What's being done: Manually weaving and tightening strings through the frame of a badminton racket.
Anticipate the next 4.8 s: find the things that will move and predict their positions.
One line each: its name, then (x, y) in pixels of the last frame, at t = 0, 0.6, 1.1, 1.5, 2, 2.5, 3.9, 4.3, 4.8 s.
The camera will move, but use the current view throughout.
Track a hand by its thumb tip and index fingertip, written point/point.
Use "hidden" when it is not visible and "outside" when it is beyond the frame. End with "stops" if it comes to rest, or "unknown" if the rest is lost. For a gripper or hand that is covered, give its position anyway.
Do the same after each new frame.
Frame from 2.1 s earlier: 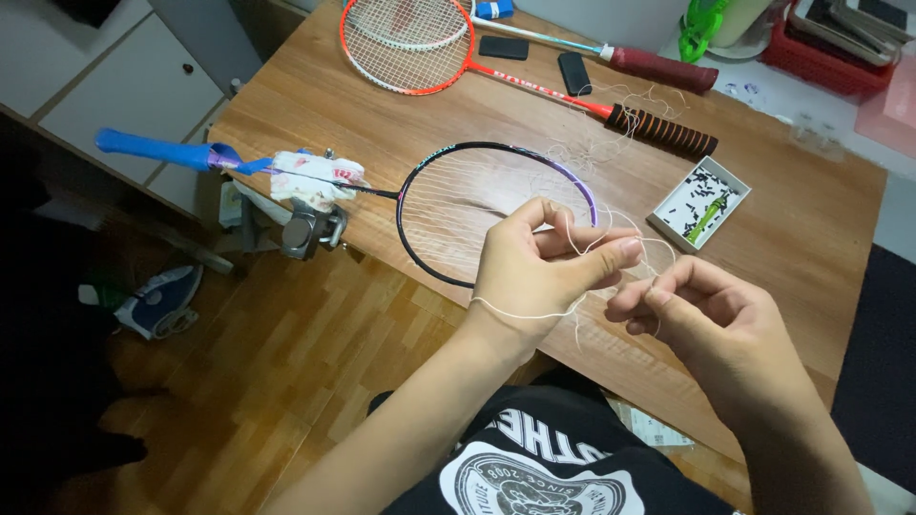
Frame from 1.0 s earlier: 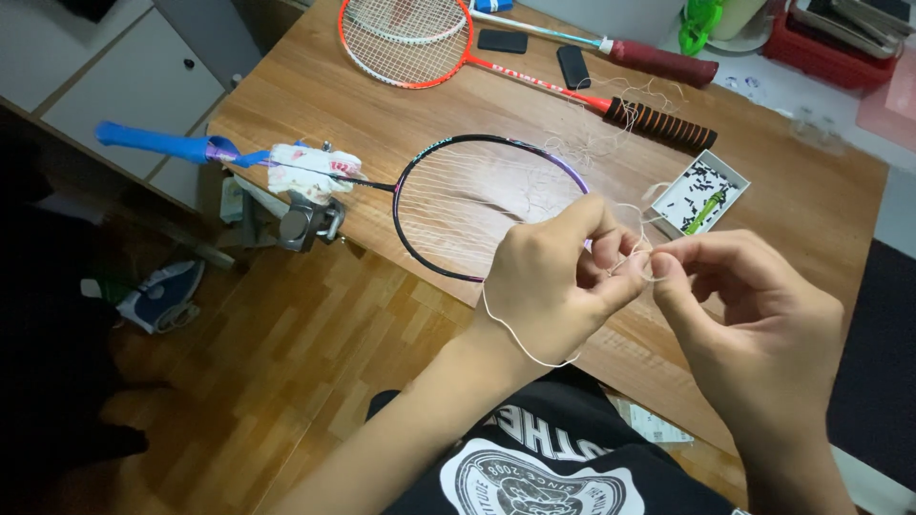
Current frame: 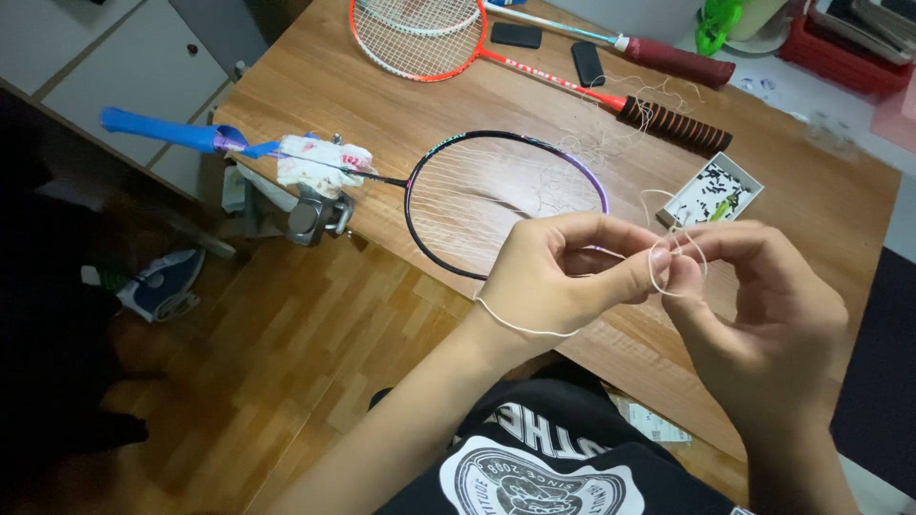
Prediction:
white racket string: (667, 257) (663, 258) (659, 259) (662, 260) (645, 247) (639, 254) (593, 261) (625, 262) (635, 274)
left hand: (658, 259)/(662, 250) (652, 262)/(648, 252) (648, 265)/(646, 263) (653, 274)/(645, 275) (632, 246)/(630, 250) (629, 257)/(616, 214) (576, 200)/(551, 149) (576, 200)/(552, 150) (575, 205)/(554, 169)
right hand: (666, 265)/(681, 251) (661, 269)/(684, 251) (665, 286)/(680, 259) (663, 284)/(674, 251) (667, 272)/(679, 251) (643, 270)/(653, 254) (635, 317)/(638, 311) (676, 325)/(679, 323) (694, 345)/(703, 345)

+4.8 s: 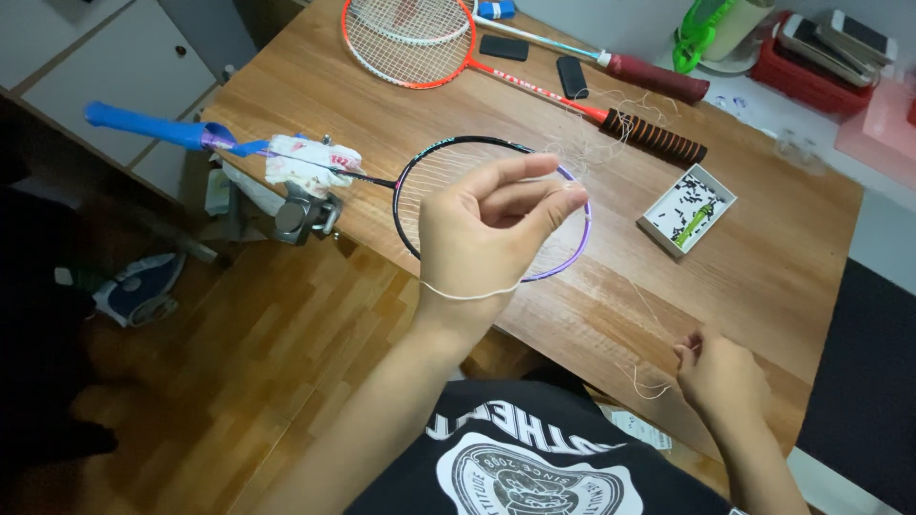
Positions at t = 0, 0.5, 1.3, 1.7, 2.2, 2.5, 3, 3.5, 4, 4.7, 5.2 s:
white racket string: (627, 275) (632, 274) (629, 289) (635, 317) (482, 341) (537, 263) (651, 123) (691, 130) (574, 151) (633, 63) (582, 94)
left hand: (577, 200)/(556, 166) (559, 204)/(544, 178) (552, 208)/(541, 201) (521, 229)/(570, 270) (350, 360)/(376, 364) (384, 394)/(401, 406) (422, 339)/(431, 341) (590, 159)/(584, 136) (565, 122)/(564, 127) (585, 137)/(585, 146) (596, 34)/(603, 41)
right hand: (680, 347)/(689, 347) (703, 349)/(710, 353) (735, 356)/(745, 354) (724, 335)/(737, 335) (587, 161)/(557, 181) (580, 133)/(568, 139) (756, 62)/(762, 53) (830, 48)/(808, 43) (583, 150)/(578, 155) outside (582, 118)/(568, 149)

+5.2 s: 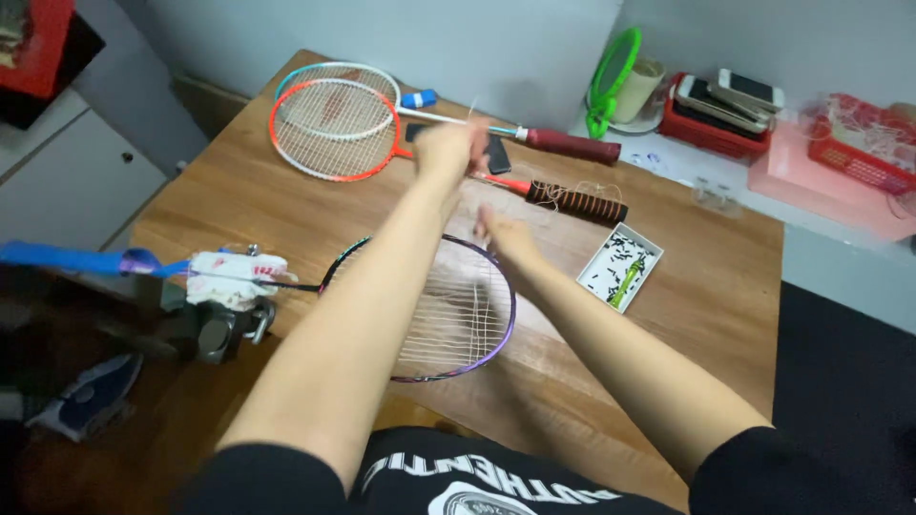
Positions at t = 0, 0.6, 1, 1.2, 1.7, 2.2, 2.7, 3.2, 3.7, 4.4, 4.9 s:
white racket string: (475, 179) (532, 132) (415, 113) (456, 140) (539, 137) (519, 235) (464, 374) (454, 395) (457, 375) (476, 355) (469, 392)
left hand: (475, 125)/(483, 132) (500, 199)/(508, 206) unknown
right hand: (481, 200)/(475, 229) (640, 21)/(609, 36) (473, 194)/(466, 203) (490, 170)/(493, 184) (628, 16)/(621, 45) (548, 286)/(545, 284) (491, 368)/(482, 361) (483, 386)/(477, 385) (478, 376)/(477, 382) (494, 385)/(492, 394) (480, 372)/(475, 390)

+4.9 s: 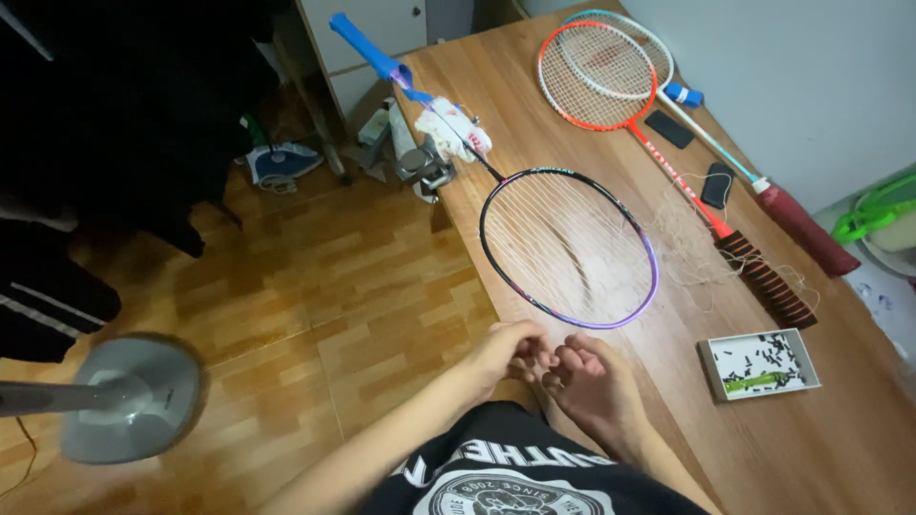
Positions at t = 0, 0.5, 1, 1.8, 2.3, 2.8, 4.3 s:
white racket string: (561, 343) (574, 378) (560, 362) (503, 387) (522, 411) (474, 406) (439, 399)
left hand: (540, 328)/(550, 350) (559, 419)/(560, 424) (558, 350)/(562, 376) (481, 375)/(475, 392) (526, 420)/(517, 434) (425, 400)/(426, 393) (453, 372)/(454, 391)
right hand: (584, 336)/(569, 345) (571, 352)/(576, 359) (552, 380)/(559, 384) (557, 359)/(541, 367) (498, 435)/(494, 402) (512, 413)/(506, 421) (445, 406)/(437, 392)

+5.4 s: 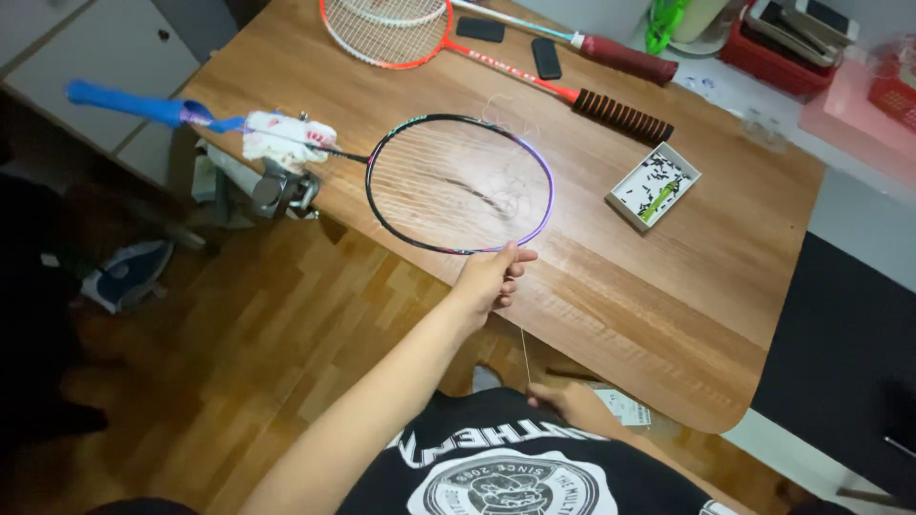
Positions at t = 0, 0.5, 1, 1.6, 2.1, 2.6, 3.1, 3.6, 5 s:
white racket string: (522, 336) (505, 332) (473, 385) (496, 325) (514, 325) (499, 330) (507, 266) (538, 313) (524, 281)
left hand: (512, 246)/(533, 257) (502, 344)/(495, 362) (380, 415)/(379, 427) (435, 362)/(437, 367) (389, 377)/(399, 384) (506, 257)/(515, 280) (515, 262)/(506, 275) (537, 325)/(531, 329) (503, 236)/(527, 254)
right hand: (539, 412)/(531, 395) (538, 344)/(517, 317) (504, 383)/(503, 389) (515, 363)/(506, 338) (525, 334)/(522, 344) (517, 366)/(513, 362) (510, 231)/(501, 254) (545, 302)/(540, 319) (527, 293)/(524, 317)

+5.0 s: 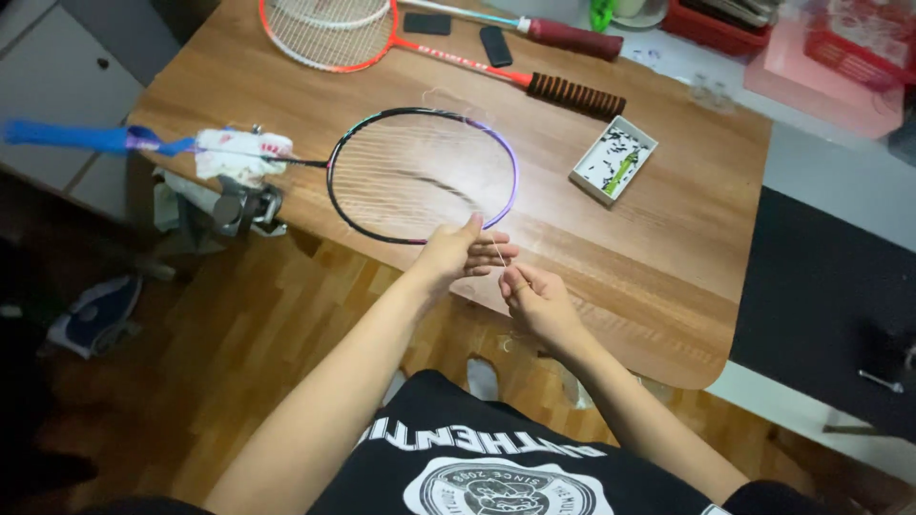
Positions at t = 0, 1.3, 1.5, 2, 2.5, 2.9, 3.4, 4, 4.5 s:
white racket string: (502, 260) (476, 253) (479, 279) (485, 265) (494, 279) (484, 260) (476, 256) (482, 244) (491, 258)
left hand: (477, 219)/(504, 235) (482, 265)/(480, 269) (491, 330)/(493, 336) (459, 238)/(469, 256) (470, 240)/(487, 247) (479, 248)/(490, 258) (462, 261)/(475, 255) (479, 257)/(493, 247) (477, 253)/(487, 263)
right hand: (506, 272)/(506, 296) (483, 239)/(469, 242) (464, 234)/(463, 249) (507, 273)/(509, 299) (564, 432)/(568, 438) (506, 288)/(484, 261) (479, 229)/(473, 252) (494, 230)/(478, 233) (498, 225)/(490, 241)

